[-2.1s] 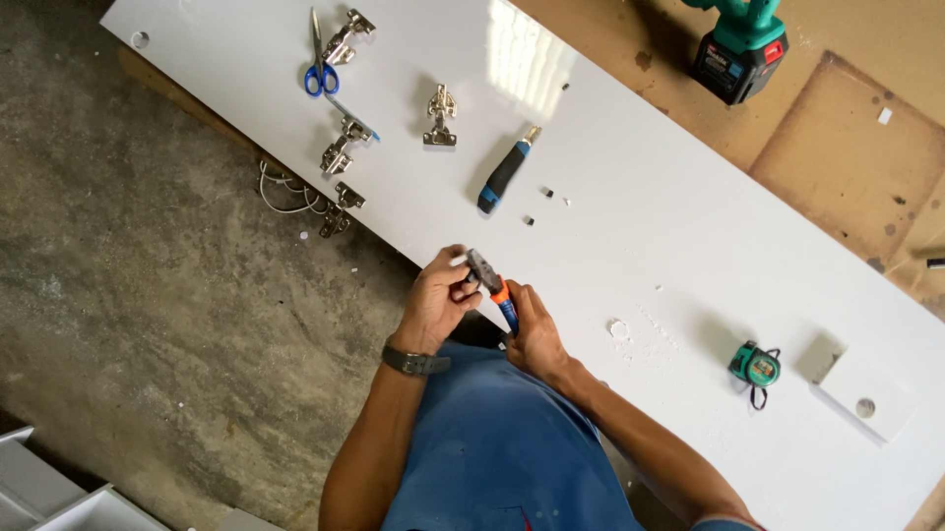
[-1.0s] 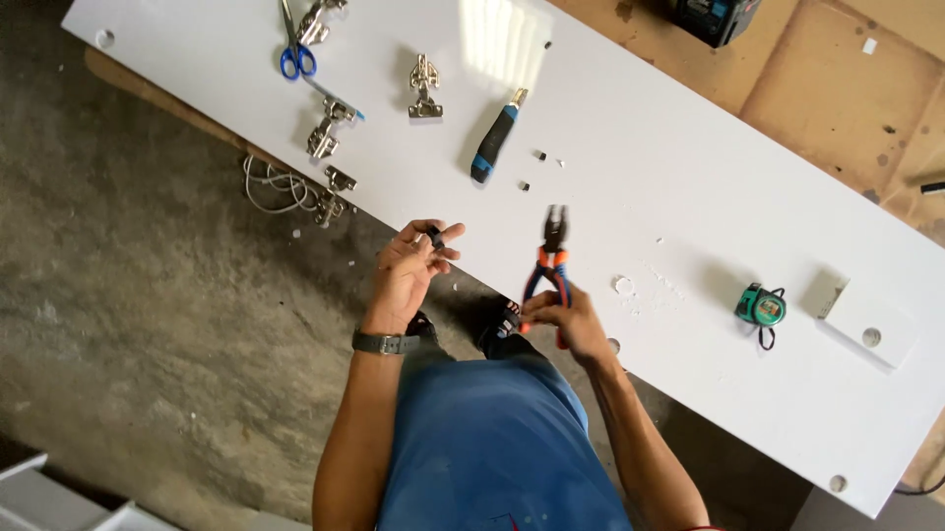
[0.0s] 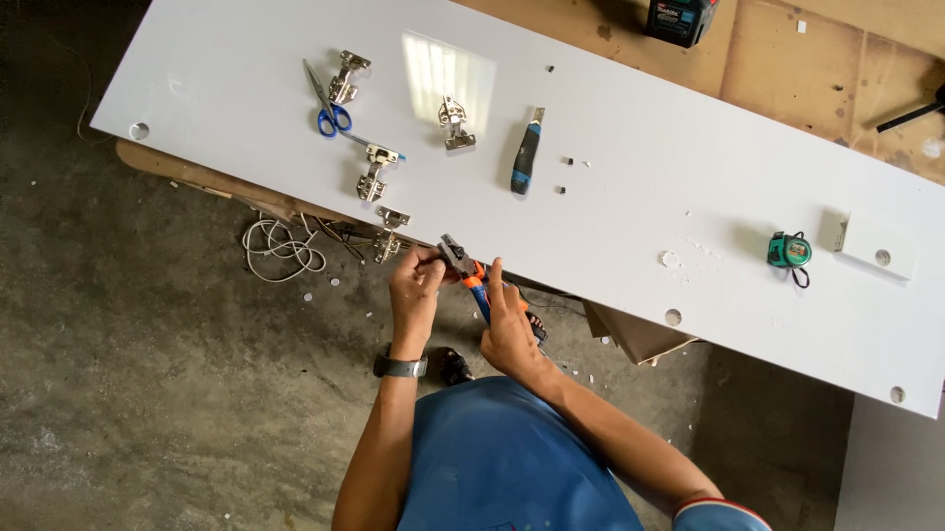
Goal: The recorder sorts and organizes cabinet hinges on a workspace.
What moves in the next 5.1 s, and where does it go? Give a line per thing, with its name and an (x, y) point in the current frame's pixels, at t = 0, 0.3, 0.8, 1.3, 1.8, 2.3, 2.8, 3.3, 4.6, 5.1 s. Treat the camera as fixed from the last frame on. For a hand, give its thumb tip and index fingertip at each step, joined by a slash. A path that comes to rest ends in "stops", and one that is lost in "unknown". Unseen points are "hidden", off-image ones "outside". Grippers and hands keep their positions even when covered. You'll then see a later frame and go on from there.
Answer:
orange and blue pliers: (474, 280) (451, 296) (445, 278) (444, 233) (453, 201) (464, 204) stops
blue and black utility knife: (527, 152) (527, 152) (527, 152) (527, 152) (527, 152) (538, 150) (461, 200) (457, 200) stops
small black plastic fitting: (444, 261) (420, 277) (414, 257) (414, 207) (401, 183) (420, 185) (438, 184) stops
left hand: (442, 261)/(443, 255) (415, 275)/(420, 276) (407, 260)/(401, 246) (420, 212)/(411, 200) (389, 179)/(396, 174) (417, 181)/(419, 175) (444, 180)/(435, 185) stops
right hand: (500, 327)/(504, 262) (481, 339)/(470, 271) (470, 318)/(459, 261) (468, 264)/(455, 225) (447, 234)/(466, 190) (524, 163)/(547, 154) (459, 215)/(462, 210) (458, 217)/(461, 207) (442, 229)/(462, 211) (449, 224)/(462, 208)

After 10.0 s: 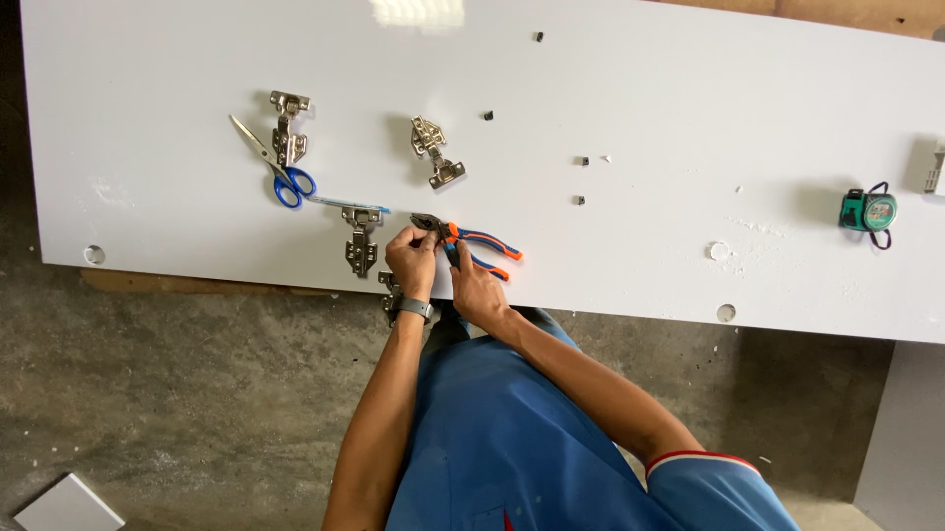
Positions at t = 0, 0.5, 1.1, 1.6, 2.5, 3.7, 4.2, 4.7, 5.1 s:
blue and black utility knife: (452, 254) (451, 255) (527, 191) (517, 172) (478, 176) stops
small black plastic fitting: (421, 240) (429, 237) (388, 261) (264, 260) (93, 258) (123, 248) (107, 252) (97, 257) (94, 260)
left hand: (433, 230)/(434, 237) (435, 231)/(432, 234) (387, 253)/(396, 250) (333, 326)/(332, 326) (113, 249)/(107, 254) (138, 246)/(134, 254) (146, 257)/(137, 253) (143, 261)/(124, 256) (138, 264)/(122, 259)
right hand: (451, 271)/(466, 239) (450, 274)/(469, 240) (522, 208)/(546, 174) (498, 207)/(507, 161) (425, 314)/(460, 299) (416, 295)/(423, 300) (409, 296)/(426, 296) (258, 308)/(233, 236) (258, 294)/(241, 236)

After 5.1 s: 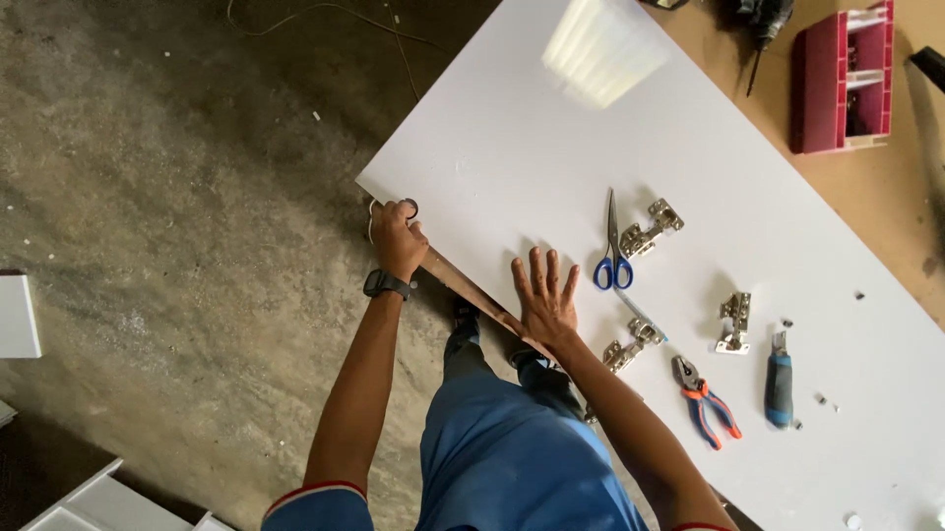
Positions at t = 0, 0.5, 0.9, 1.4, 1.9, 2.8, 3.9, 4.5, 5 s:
orange and blue pliers: (700, 398) (700, 398) (700, 398) (700, 398) (694, 389) (409, 209) (394, 215) stops
left hand: (415, 222)/(413, 212) (422, 222)/(409, 209) (418, 219)/(411, 209) (412, 218)/(401, 206) (436, 228)/(357, 217) (444, 219)/(393, 228) stops
right hand: (496, 317)/(517, 260) (496, 320)/(517, 261) (494, 320)/(515, 261) (494, 314)/(518, 252) (671, 411)/(730, 391) (425, 223)/(420, 205) (441, 225)/(445, 220) (429, 223)/(441, 220) (423, 230)/(436, 225)

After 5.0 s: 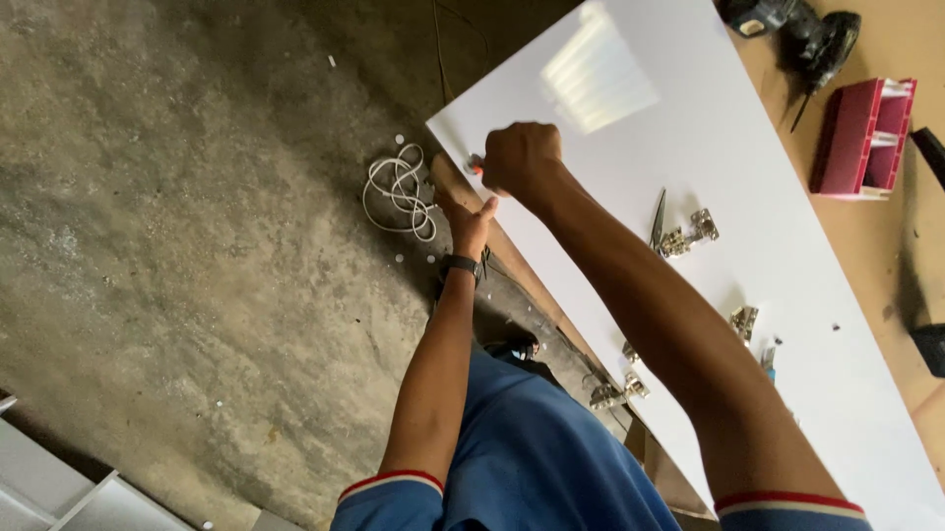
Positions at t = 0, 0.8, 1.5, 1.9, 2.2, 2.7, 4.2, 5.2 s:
orange and blue pliers: (478, 167) (484, 169) (757, 400) (750, 433) (776, 410) (810, 388) (872, 440) outside
small black plastic fitting: hidden hidden hidden hidden hidden hidden (751, 383) (845, 476)
left hand: (494, 194)/(433, 193) (495, 197)/(430, 188) (461, 161)/(460, 163) (476, 188)/(466, 212) (618, 295)/(605, 289) (863, 196)/(879, 188) (760, 369)/(757, 373) (843, 476)/(843, 471)
right hand: (501, 188)/(515, 186) (496, 197)/(511, 190) (715, 399)/(730, 413) (693, 432)/(732, 442) (719, 407)/(758, 413) (750, 393)/(765, 398) (817, 434)/(791, 416) outside

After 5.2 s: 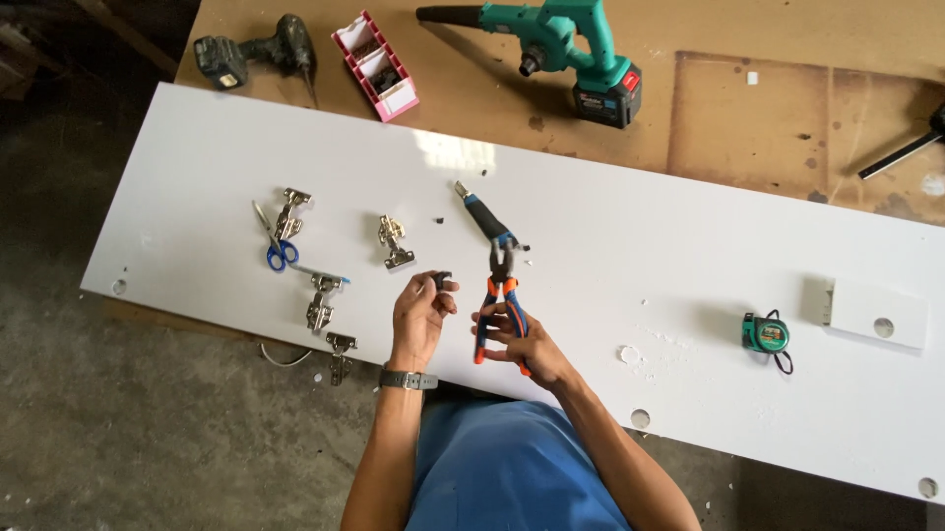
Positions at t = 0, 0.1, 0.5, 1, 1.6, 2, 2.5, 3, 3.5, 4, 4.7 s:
orange and blue pliers: (502, 296) (491, 303) (484, 305) (489, 307) (488, 306) (483, 308) (476, 312) (510, 303) (505, 296) (502, 302) (493, 308)
small black plastic fitting: (442, 280) (438, 278) (452, 288) (464, 280) (454, 286) (452, 288) (452, 301) (457, 285) (468, 270) (475, 278) (468, 289)
left hand: (431, 282)/(436, 277) (424, 280)/(433, 284) (440, 289)/(440, 287) (456, 275)/(461, 278) (451, 285)/(454, 279) (446, 283)/(450, 285) (442, 280)/(461, 278) (444, 276)/(463, 278) (456, 265)/(460, 278) (467, 273)/(467, 288) (461, 279)/(461, 295)
right hand: (510, 356)/(484, 310) (510, 362)/(484, 324) (485, 368)/(470, 328) (512, 364)/(495, 309) (525, 349)/(498, 285) (514, 339)/(491, 286) (503, 338)/(491, 303) (506, 335)/(498, 318) (517, 350)/(516, 278) (532, 343)/(518, 282) (523, 356)/(511, 289)

